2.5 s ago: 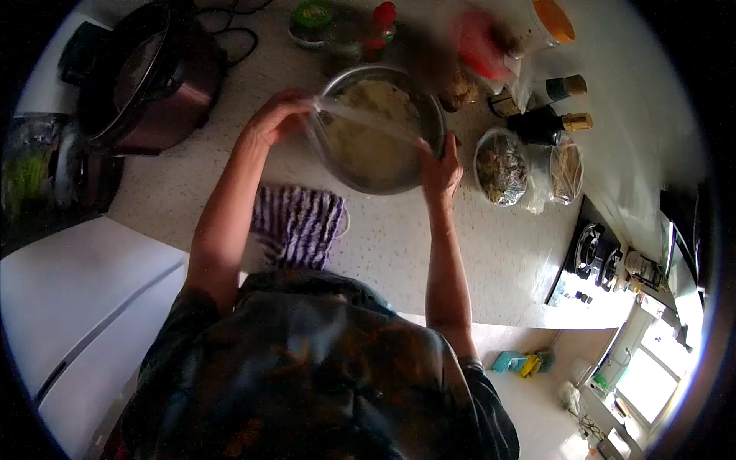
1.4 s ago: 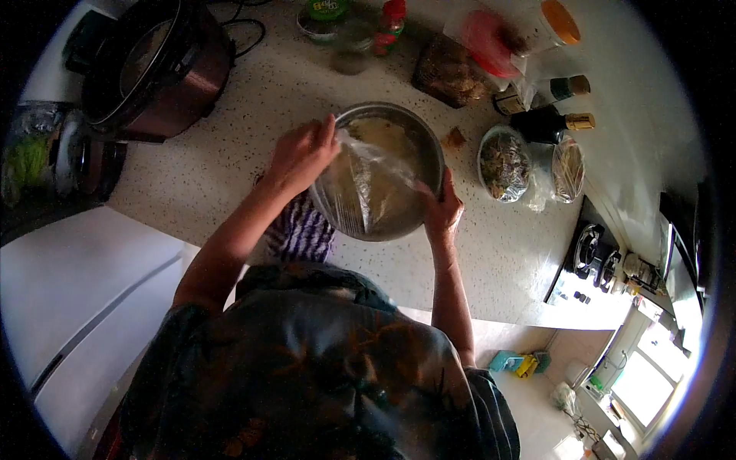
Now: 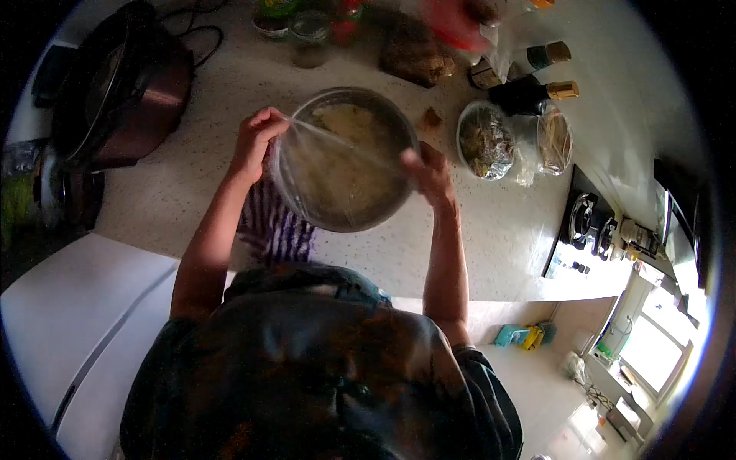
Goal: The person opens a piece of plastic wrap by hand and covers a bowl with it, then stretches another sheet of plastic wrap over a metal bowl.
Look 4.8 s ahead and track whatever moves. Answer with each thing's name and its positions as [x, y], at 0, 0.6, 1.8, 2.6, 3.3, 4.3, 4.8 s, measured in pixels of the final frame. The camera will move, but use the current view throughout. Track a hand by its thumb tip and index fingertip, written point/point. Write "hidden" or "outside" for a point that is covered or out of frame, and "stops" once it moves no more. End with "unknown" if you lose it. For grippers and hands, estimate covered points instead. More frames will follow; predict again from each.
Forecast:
metal bowl of pale food: [344, 159] [344, 159] [345, 161] [344, 161] [344, 159] [334, 180] [334, 180]
left hand: [286, 122]/[284, 126] [287, 114]/[281, 122] [263, 161]/[266, 168] [256, 149]/[261, 156] [292, 147]/[290, 128] [308, 149]/[302, 118] [293, 133]/[285, 123]
right hand: [404, 158]/[405, 155] [404, 176]/[409, 152] [406, 157]/[408, 159] [407, 158]/[407, 159] [405, 159]/[404, 156] [389, 176]/[394, 163] [391, 188]/[404, 177]

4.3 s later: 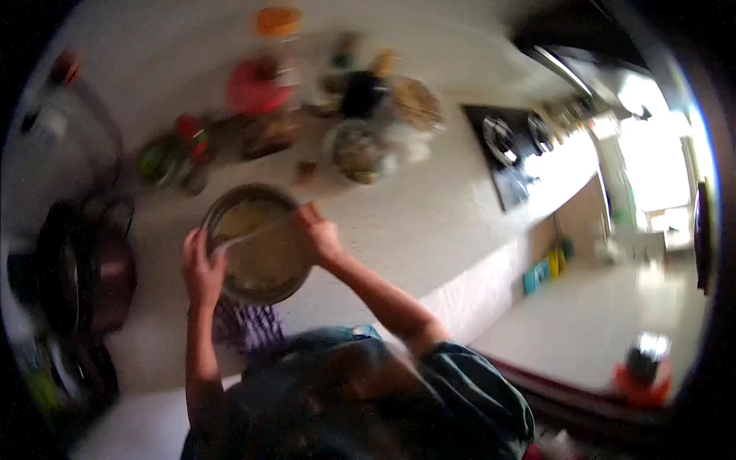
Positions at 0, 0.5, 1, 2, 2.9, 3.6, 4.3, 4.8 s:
clear plastic wrap cover: [265, 255] [262, 265] [258, 273] [255, 274] [260, 280] [261, 282] [259, 275] [259, 274]
left hand: [222, 251]/[205, 233] [209, 246]/[201, 243] [204, 243]/[201, 239] [197, 264]/[194, 272] [204, 272]/[198, 249] [205, 262]/[198, 249] [202, 260]/[199, 252] [200, 257]/[200, 253]
right hand: [302, 232]/[299, 220] [300, 241]/[304, 227] [304, 255]/[309, 249] [294, 241]/[298, 231] [293, 234]/[293, 227] [290, 235]/[284, 229] [281, 235]/[274, 218] [281, 228]/[279, 220]

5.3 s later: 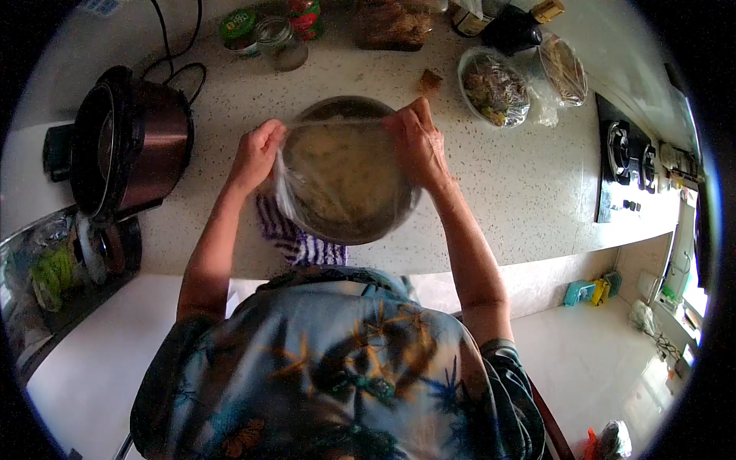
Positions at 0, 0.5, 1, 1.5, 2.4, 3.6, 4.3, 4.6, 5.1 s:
clear plastic wrap cover: [346, 176] [346, 178] [347, 175] [336, 185] [372, 216] [360, 235] [366, 249] stops
left hand: [282, 129]/[281, 132] [285, 128]/[287, 136] [290, 119]/[289, 117] [289, 120]/[286, 121] [360, 211]/[364, 183] [338, 260]/[327, 241] [332, 277]/[331, 263] stops
right hand: [393, 124]/[397, 121] [395, 119]/[403, 124] [399, 126]/[407, 122] [399, 185]/[416, 159] [408, 211]/[405, 210] [404, 214]/[401, 211] [400, 218]/[399, 212] [398, 221]/[400, 216] [402, 213]/[403, 210]

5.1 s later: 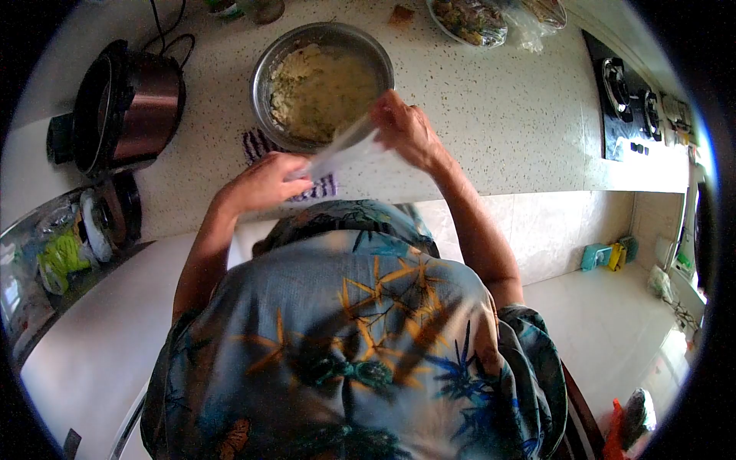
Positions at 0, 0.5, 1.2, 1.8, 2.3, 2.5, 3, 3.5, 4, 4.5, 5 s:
clear plastic wrap cover: [343, 153] [330, 127] [318, 115] [316, 110] [312, 103] [314, 101] [315, 94] stops
left hand: [307, 187]/[309, 176] [288, 150]/[291, 144] [256, 104]/[260, 102] [262, 101]/[259, 99] [265, 86]/[247, 60] [269, 84]/[246, 63] [268, 76]/[256, 74] [244, 81]/[245, 67] [253, 72]/[254, 70] [254, 75]/[253, 76] [260, 84]/[255, 80]
right hand: [375, 110]/[380, 113] [373, 95]/[378, 95] [375, 79]/[378, 79] [365, 78]/[369, 75] [362, 81]/[363, 77] [364, 79]/[366, 70] [372, 62]/[384, 38] [375, 70]/[385, 34] stops

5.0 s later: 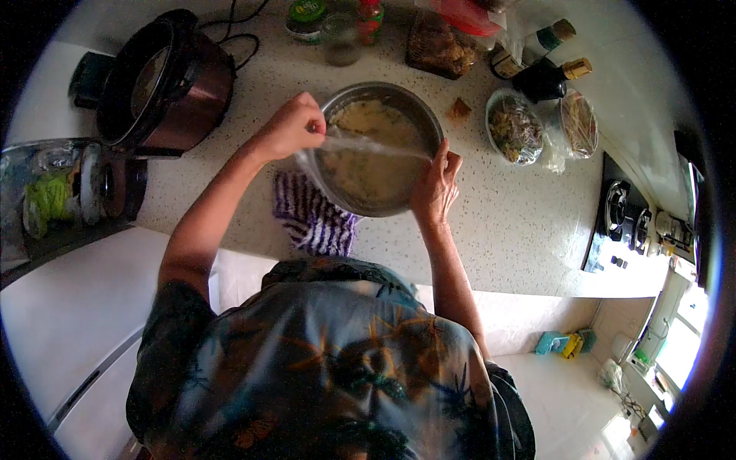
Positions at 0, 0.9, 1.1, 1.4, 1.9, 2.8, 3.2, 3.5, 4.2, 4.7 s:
clear plastic wrap cover: [363, 169] [366, 155] [367, 154] [370, 155] [363, 154] [363, 153] [374, 148] [377, 148] [379, 150] [372, 148]
left hand: [320, 139]/[316, 132] [338, 83]/[339, 92] [342, 82]/[337, 93] [352, 83]/[341, 87] [354, 82]/[349, 81] [358, 83]/[353, 84] [362, 84]/[356, 82] [365, 87]/[365, 81] [373, 82]/[360, 88] [367, 79]/[353, 91]
right hand: [429, 166]/[447, 138] [424, 170]/[448, 138] [424, 169]/[447, 137] [428, 162]/[445, 137] [436, 161]/[436, 154] [385, 131]/[386, 134] [431, 119]/[423, 124] [432, 123]/[427, 133] [444, 118]/[446, 125] [436, 116]/[437, 119]

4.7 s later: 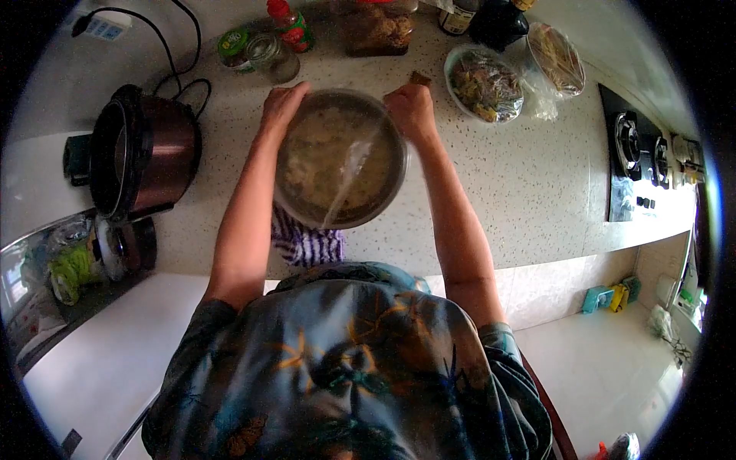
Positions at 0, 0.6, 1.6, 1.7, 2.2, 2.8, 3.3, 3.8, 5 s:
clear plastic wrap cover: [333, 152] [334, 151] [338, 154] [339, 156] [339, 165] [347, 169] [348, 170] [348, 168] [342, 164]
left hand: [307, 86]/[301, 102] [305, 86]/[296, 99] [371, 230]/[345, 181] [371, 232]/[348, 189] [368, 234]/[354, 209] [353, 232]/[346, 230] [348, 240]/[347, 238] [349, 247]/[349, 237] [287, 199]/[291, 202]
right hand: [389, 99]/[393, 101] [387, 97]/[389, 105] [408, 118]/[408, 131] [412, 123]/[412, 131] [408, 182]/[398, 168] [405, 204]/[400, 195] [416, 211]/[412, 210] [414, 206]/[410, 207] [397, 190]/[394, 191]

